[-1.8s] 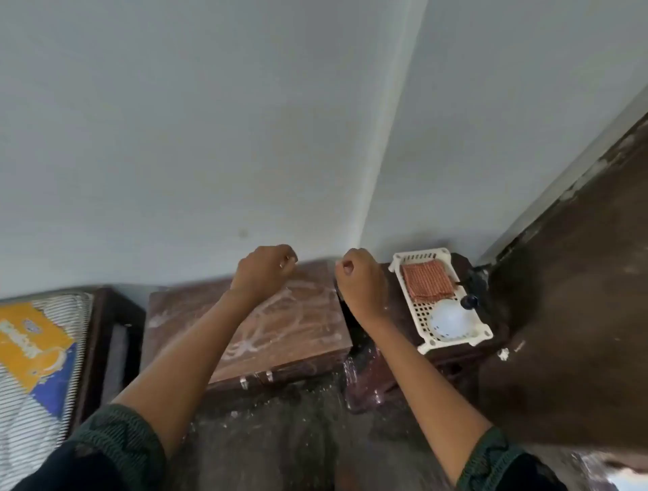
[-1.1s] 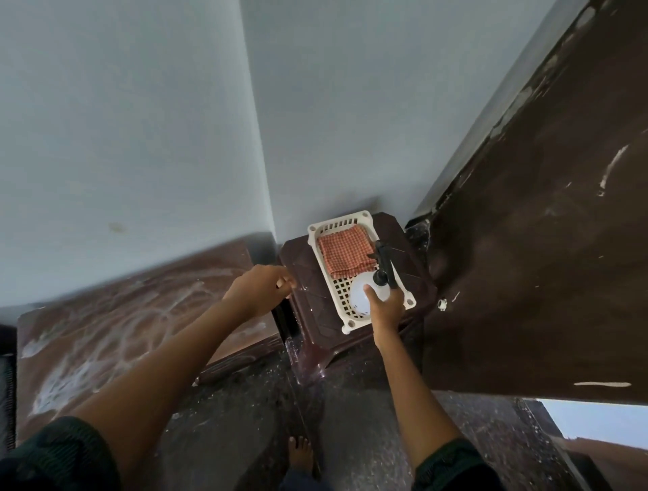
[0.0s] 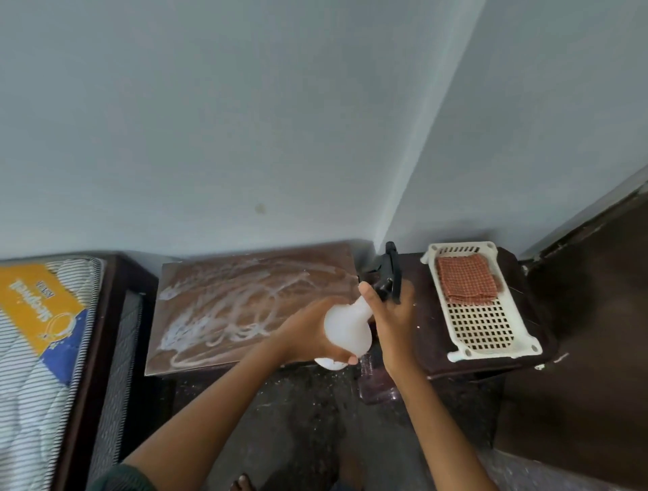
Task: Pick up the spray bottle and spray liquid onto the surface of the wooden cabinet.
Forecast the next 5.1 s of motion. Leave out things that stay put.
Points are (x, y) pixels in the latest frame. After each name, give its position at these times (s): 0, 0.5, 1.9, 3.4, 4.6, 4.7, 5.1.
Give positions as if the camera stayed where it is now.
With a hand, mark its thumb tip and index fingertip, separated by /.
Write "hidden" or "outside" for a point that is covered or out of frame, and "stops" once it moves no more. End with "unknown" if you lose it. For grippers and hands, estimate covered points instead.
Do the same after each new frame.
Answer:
white spray bottle with black trigger: (350, 324) (279, 374) (327, 379) (275, 341) (170, 369) (163, 372) (153, 391)
left hand: (356, 356)/(353, 302) (300, 398)/(293, 355) (344, 397)/(325, 376) (303, 351)/(282, 330) (219, 370)/(202, 361) (209, 375)/(197, 365) (203, 392)/(188, 383)
right hand: (356, 284)/(378, 277) (298, 334)/(300, 325) (342, 333)/(335, 345) (291, 290)/(288, 298) (187, 311)/(184, 323) (182, 312)/(180, 326) (166, 333)/(166, 349)

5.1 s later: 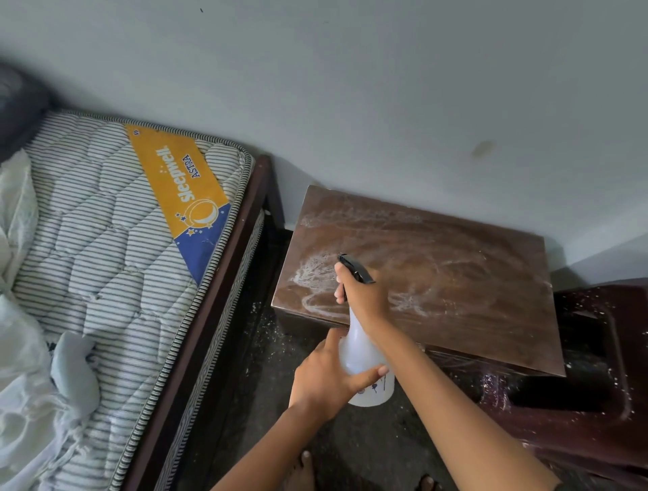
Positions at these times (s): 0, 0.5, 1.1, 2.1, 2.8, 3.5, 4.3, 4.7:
white spray bottle with black trigger: (361, 344) (367, 403) (469, 457) outside (356, 423) (342, 408) (332, 407) (326, 415)
left hand: (386, 365)/(349, 341) (397, 432)/(355, 388) outside/(449, 437) outside/(419, 462) (362, 444)/(362, 403) (350, 426)/(348, 384) (342, 422)/(328, 386) (320, 404)/(318, 369)
right hand: (340, 266)/(337, 287) (324, 324)/(334, 346) (458, 367)/(452, 379) (421, 424)/(422, 429) (353, 387)/(358, 386) (334, 371)/(340, 374) (313, 363)/(317, 369) (327, 370)/(327, 375)

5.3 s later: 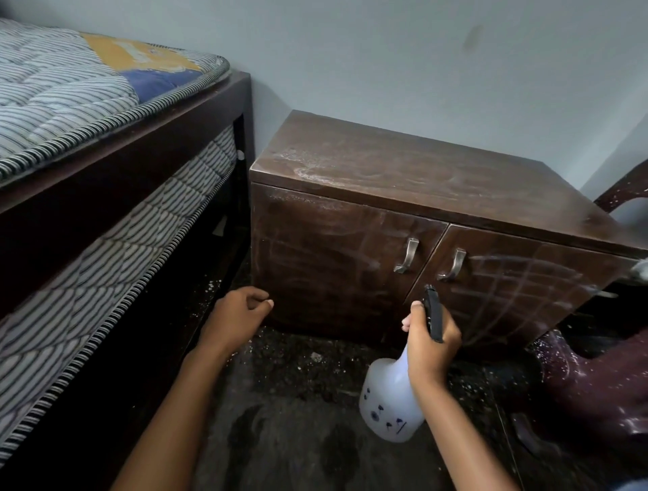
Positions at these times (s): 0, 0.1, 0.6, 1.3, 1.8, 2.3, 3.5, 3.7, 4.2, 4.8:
white spray bottle with black trigger: (395, 383) (391, 388) (353, 415) (366, 450) (400, 470) (490, 437) (540, 453) (521, 458) (529, 489) outside
left hand: (271, 299)/(268, 295) (269, 300)/(268, 297) (259, 304)/(260, 306) (265, 312)/(260, 307) (322, 321)/(316, 315) (417, 304)/(424, 300) (436, 320)/(446, 318) (432, 319)/(441, 318) (426, 320)/(436, 320) (433, 323)/(440, 323)
right hand: (417, 304)/(409, 315) (412, 313)/(405, 318) (346, 340)/(346, 346) (346, 358)/(347, 373) (398, 383)/(395, 385) (503, 349)/(495, 361) (563, 380)/(563, 376) (519, 372)/(510, 382) (520, 384)/(516, 394) (568, 399)/(561, 416)

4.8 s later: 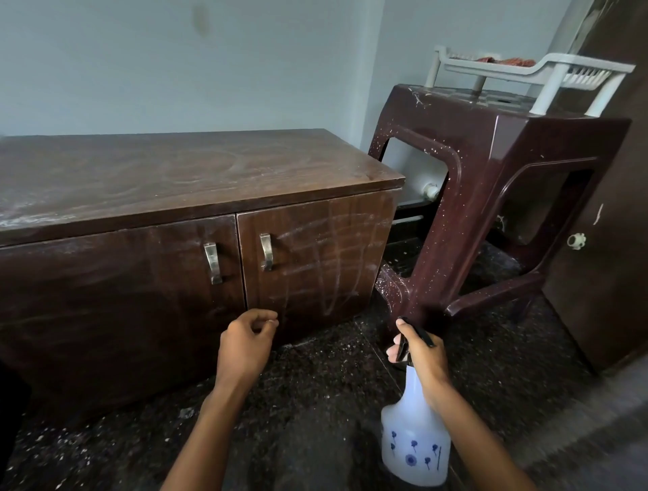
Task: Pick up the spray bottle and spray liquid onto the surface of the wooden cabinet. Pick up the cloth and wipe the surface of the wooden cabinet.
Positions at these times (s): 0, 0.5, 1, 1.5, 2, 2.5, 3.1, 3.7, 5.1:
white spray bottle with black trigger: (414, 420) (409, 342) (304, 386) (308, 351) (333, 333) (306, 266) (390, 70) (555, 47) (542, 102)
red checkered cloth: (505, 62) (505, 62) (505, 62) (505, 62) (505, 62) (505, 62) (505, 62) (505, 62) (470, 12)
left hand: (271, 317)/(277, 314) (261, 316)/(269, 311) (208, 328)/(217, 320) (203, 325)/(211, 316) (235, 301)/(236, 291) (324, 276)/(292, 242) outside outside outside
right hand: (399, 321)/(398, 338) (396, 238)/(393, 261) (243, 289)/(248, 316) (266, 256)/(261, 278) (308, 242)/(300, 254) (275, 164)/(269, 164) outside outside outside

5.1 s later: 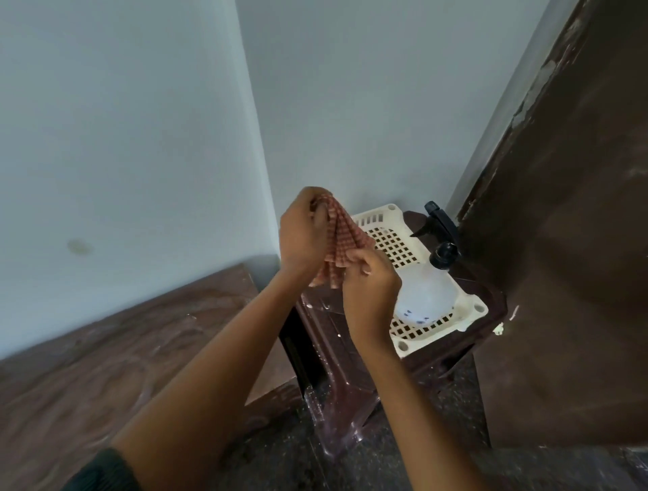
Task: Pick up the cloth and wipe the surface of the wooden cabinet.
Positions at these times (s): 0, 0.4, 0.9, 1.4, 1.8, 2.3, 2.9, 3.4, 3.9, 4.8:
red checkered cloth: (339, 241) (193, 277) (76, 392) (45, 441) (48, 462) (209, 415) (249, 360) (288, 361) (234, 402) (261, 354)
left hand: (315, 205)/(328, 196) (142, 247)/(157, 239) outside outside outside (151, 424)/(153, 395) (169, 400)/(153, 382) (164, 404)/(153, 387) (156, 409)/(147, 381) (155, 408)/(146, 382)
right hand: (357, 260)/(348, 251) (250, 261)/(252, 245) (58, 371)/(42, 370) outside outside/(8, 454) (200, 399)/(200, 395) (205, 371)/(221, 349) (249, 360)/(266, 334) (187, 421)/(196, 392) (213, 367)/(225, 337)

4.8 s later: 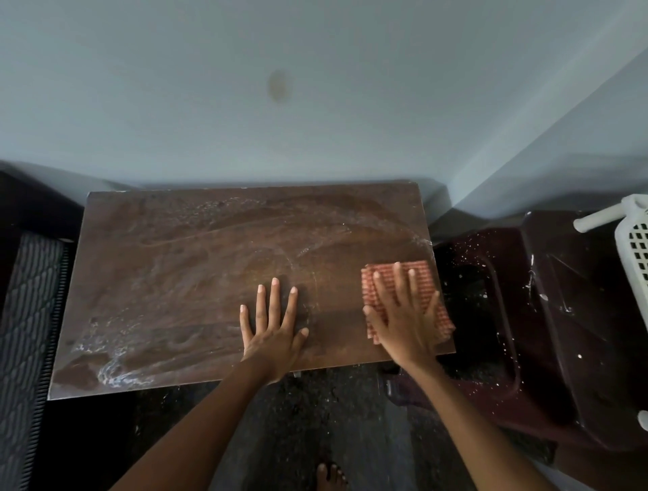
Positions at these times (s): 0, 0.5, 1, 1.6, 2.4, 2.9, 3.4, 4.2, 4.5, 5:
red checkered cloth: (405, 302) (356, 246) (394, 212) (411, 221) (388, 259) (297, 273) (289, 216) (222, 227) (281, 277) (232, 306)
left hand: (306, 325)/(290, 284) (307, 326)/(292, 286) (306, 322)/(292, 286) (305, 323)/(291, 285) (254, 304)/(242, 269) (170, 277)/(141, 248) (149, 273)/(120, 245) (124, 265)/(123, 240) (122, 264)/(124, 240) (123, 272)/(126, 249)
right hand: (368, 302)/(382, 270) (318, 251)/(328, 219) (361, 205)/(376, 182) (379, 218)/(393, 191) (356, 261)/(366, 231) (267, 290)/(269, 259) (255, 214)/(265, 187) (186, 238)/(191, 207) (251, 291)/(256, 257) (198, 327)/(201, 289)

